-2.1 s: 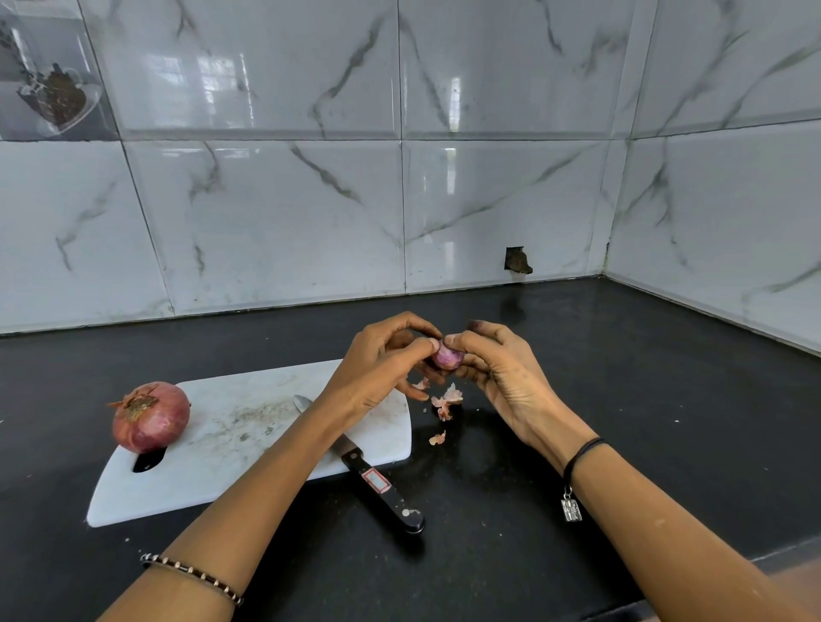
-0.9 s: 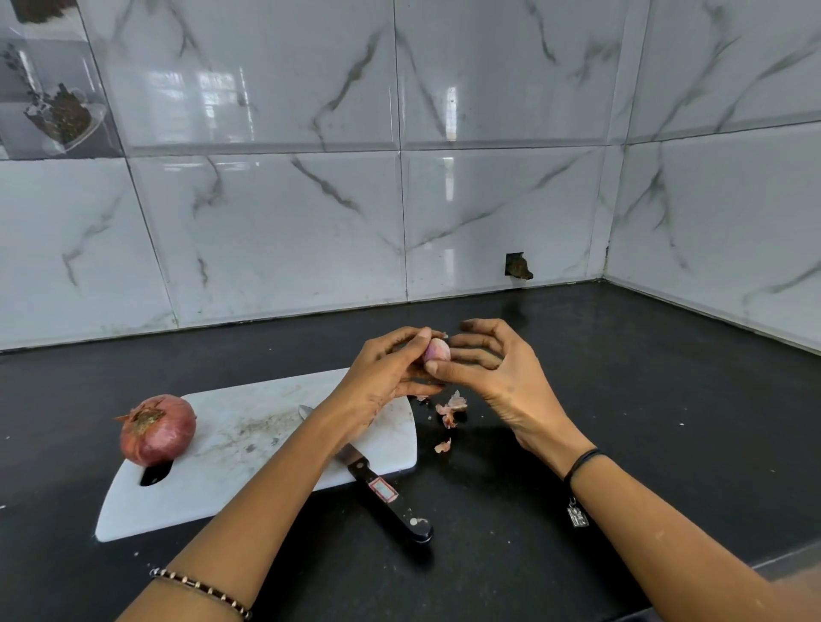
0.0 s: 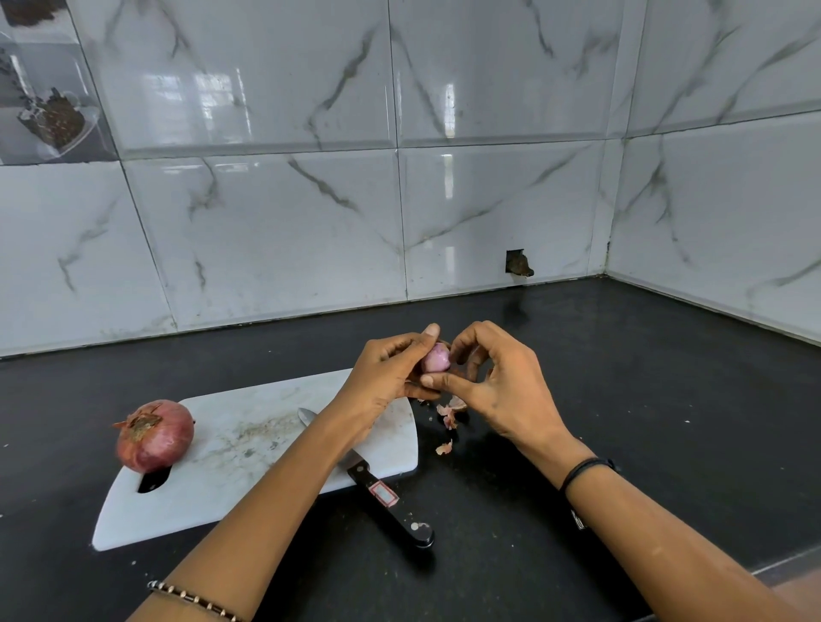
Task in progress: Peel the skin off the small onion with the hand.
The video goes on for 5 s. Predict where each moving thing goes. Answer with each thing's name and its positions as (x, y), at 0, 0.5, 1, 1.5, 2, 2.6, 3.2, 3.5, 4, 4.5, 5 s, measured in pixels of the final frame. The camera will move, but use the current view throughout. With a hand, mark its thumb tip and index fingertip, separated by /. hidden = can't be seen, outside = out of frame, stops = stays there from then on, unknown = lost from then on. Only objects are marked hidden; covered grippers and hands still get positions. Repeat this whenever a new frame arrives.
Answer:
small pink onion: (435, 358) (430, 351) (435, 356) (433, 359) (434, 358) (418, 351) (414, 348) (426, 339) (440, 332) stops
left hand: (434, 330)/(449, 348) (431, 327)/(448, 350) (433, 323)/(455, 362) (439, 325)/(454, 370) (431, 329)/(450, 355) (417, 327)/(434, 354) (411, 326)/(430, 349) (422, 321)/(437, 334) (429, 316)/(449, 327) (430, 327)/(443, 319) (436, 329)/(443, 319)
right hand: (423, 378)/(450, 360) (422, 374)/(450, 357) (422, 381)/(443, 346) (421, 382)/(450, 371) (424, 381)/(449, 370) (425, 375)/(452, 368) (445, 361)/(456, 358) (441, 354)/(452, 349) (434, 348)/(457, 330) (437, 356)/(451, 334) (451, 362)/(445, 355)

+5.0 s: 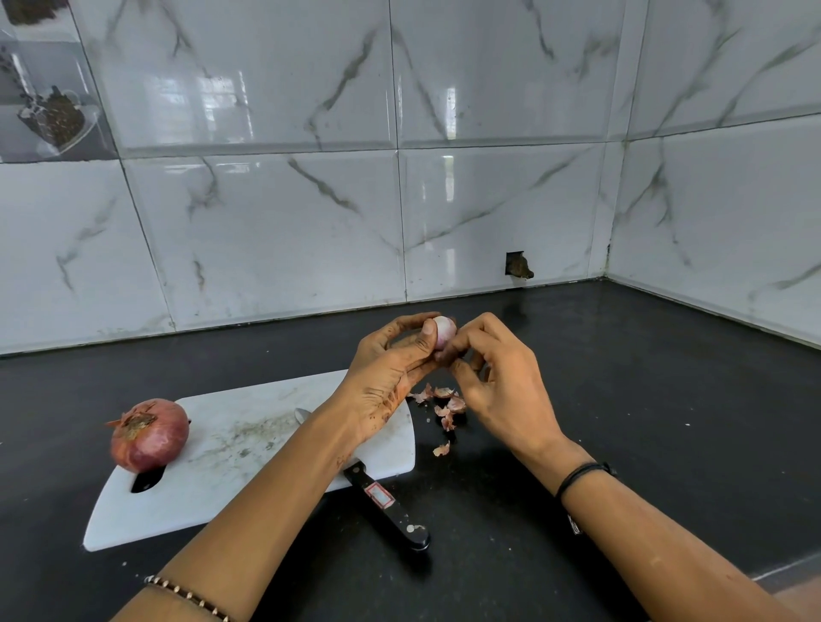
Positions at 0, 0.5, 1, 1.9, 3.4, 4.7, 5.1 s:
left hand: (434, 330)/(442, 319) (437, 329)/(441, 319) (437, 328)/(441, 319) (431, 321)/(448, 330) (445, 328)/(448, 341) (424, 313)/(440, 339) (432, 321)/(443, 339)
right hand: (449, 363)/(443, 356) (441, 356)/(451, 334) (442, 354)/(456, 333) (436, 354)/(452, 334) (433, 364)/(445, 360) (429, 357)/(441, 335) (432, 357)/(444, 338)

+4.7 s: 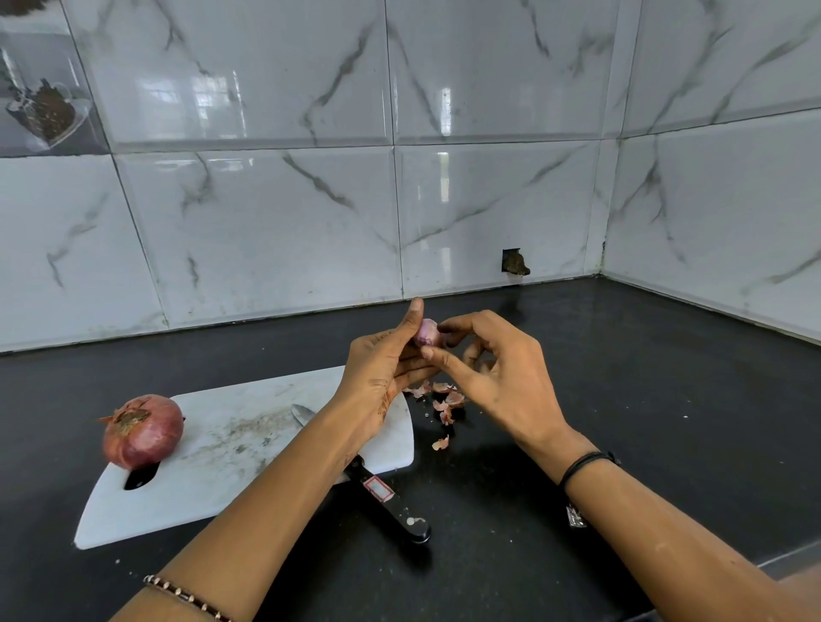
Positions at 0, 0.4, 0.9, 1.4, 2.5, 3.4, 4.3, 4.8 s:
left hand: (422, 307)/(438, 333) (430, 314)/(441, 333) (430, 316)/(444, 338) (438, 314)/(457, 336) (416, 307)/(434, 327) (413, 309)/(433, 332) (413, 311)/(434, 335) (424, 314)/(452, 337)
right hand: (427, 350)/(439, 328) (430, 351)/(442, 332) (427, 354)/(455, 333) (420, 359)/(450, 341) (434, 349)/(436, 328) (451, 340)/(470, 360) (451, 332)/(457, 351) (425, 355)/(451, 328)

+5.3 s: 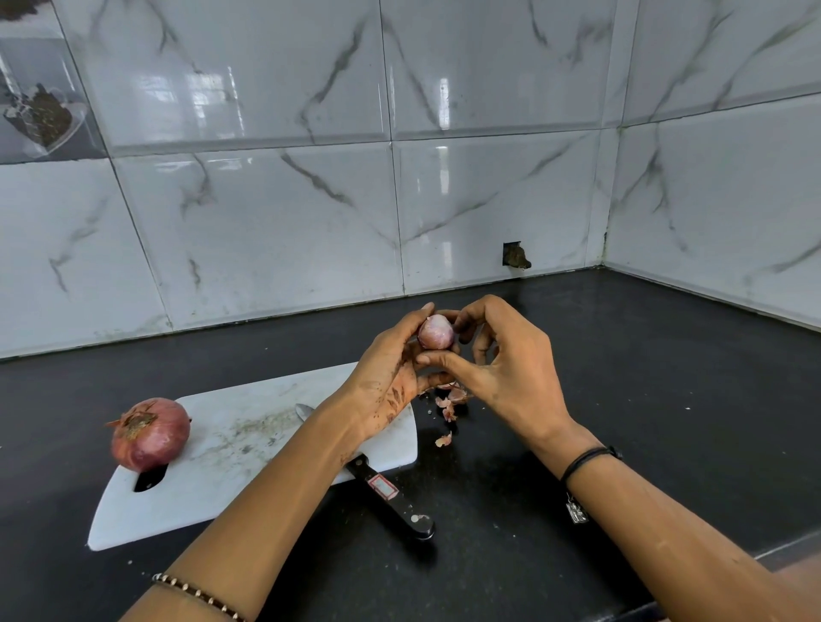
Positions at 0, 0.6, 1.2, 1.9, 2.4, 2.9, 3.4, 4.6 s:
small pink onion: (435, 332) (433, 335) (413, 329) (417, 327) (425, 325) (436, 323) (443, 322) (436, 326)
left hand: (432, 309)/(463, 321) (437, 312)/(467, 323) (413, 302)/(444, 315) (397, 300)/(432, 324) (407, 305)/(431, 318) (423, 310)/(442, 309) (429, 317)/(446, 308) (428, 324)/(439, 314)
right hand: (420, 358)/(455, 327) (419, 361)/(454, 349) (439, 344)/(431, 321) (433, 361)/(440, 355) (455, 341)/(456, 338) (429, 345)/(451, 318) (438, 341)/(462, 329) (450, 344)/(460, 328)

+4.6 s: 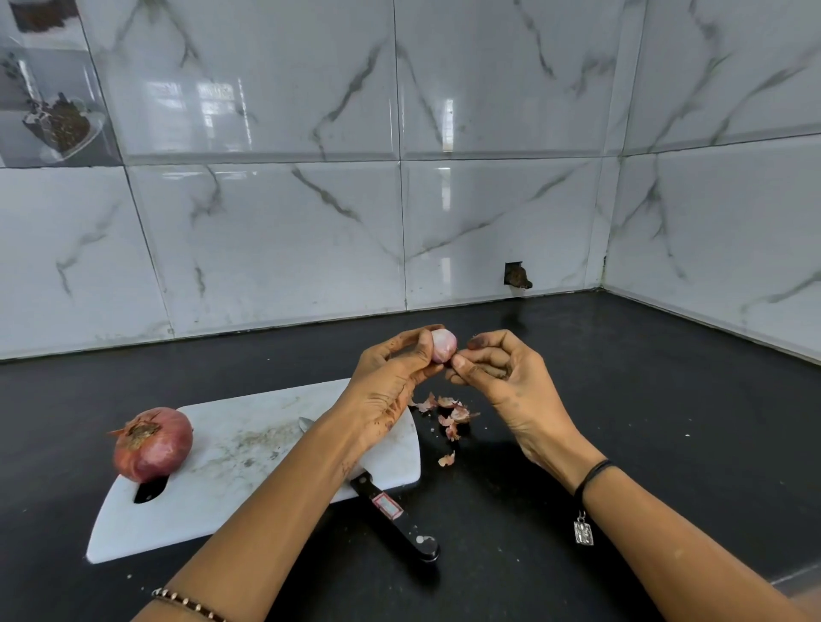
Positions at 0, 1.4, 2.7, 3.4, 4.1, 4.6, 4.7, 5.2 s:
small pink onion: (441, 345) (436, 344) (439, 360) (438, 360) (428, 356) stops
left hand: (434, 342)/(445, 333) (420, 325)/(449, 341) (436, 338)/(454, 360) (434, 336)/(457, 360) (422, 332)/(442, 354) (423, 331)/(445, 353) (427, 334)/(447, 356) (429, 335)/(447, 359)
right hand: (455, 363)/(465, 348) (441, 367)/(456, 342) (431, 376)/(456, 365) (431, 376)/(456, 370) (441, 368)/(443, 352) (440, 369)/(446, 358) (440, 370)/(448, 360) (442, 373)/(444, 365)

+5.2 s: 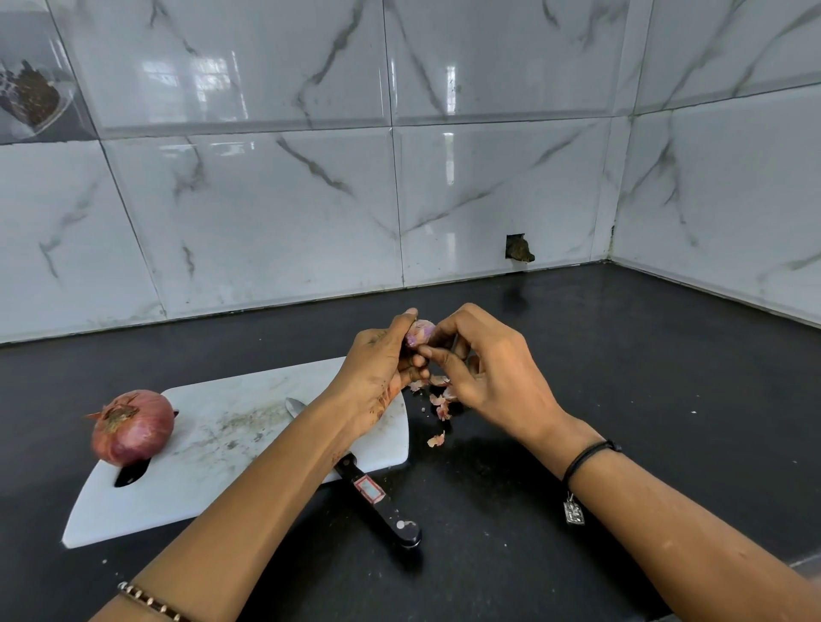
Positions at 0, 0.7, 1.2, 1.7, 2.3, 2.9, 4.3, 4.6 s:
left hand: (418, 311)/(437, 335) (415, 309)/(436, 327) (416, 309)/(437, 333) (408, 309)/(431, 329) (405, 317)/(428, 337) (400, 315)/(423, 330) (406, 311)/(437, 326) (412, 321)/(439, 333)
right hand: (432, 351)/(434, 342) (427, 344)/(432, 329) (430, 350)/(430, 341) (434, 344)/(429, 326) (424, 368)/(438, 357) (440, 346)/(450, 346) (427, 346)/(450, 336) (428, 348)/(446, 328)

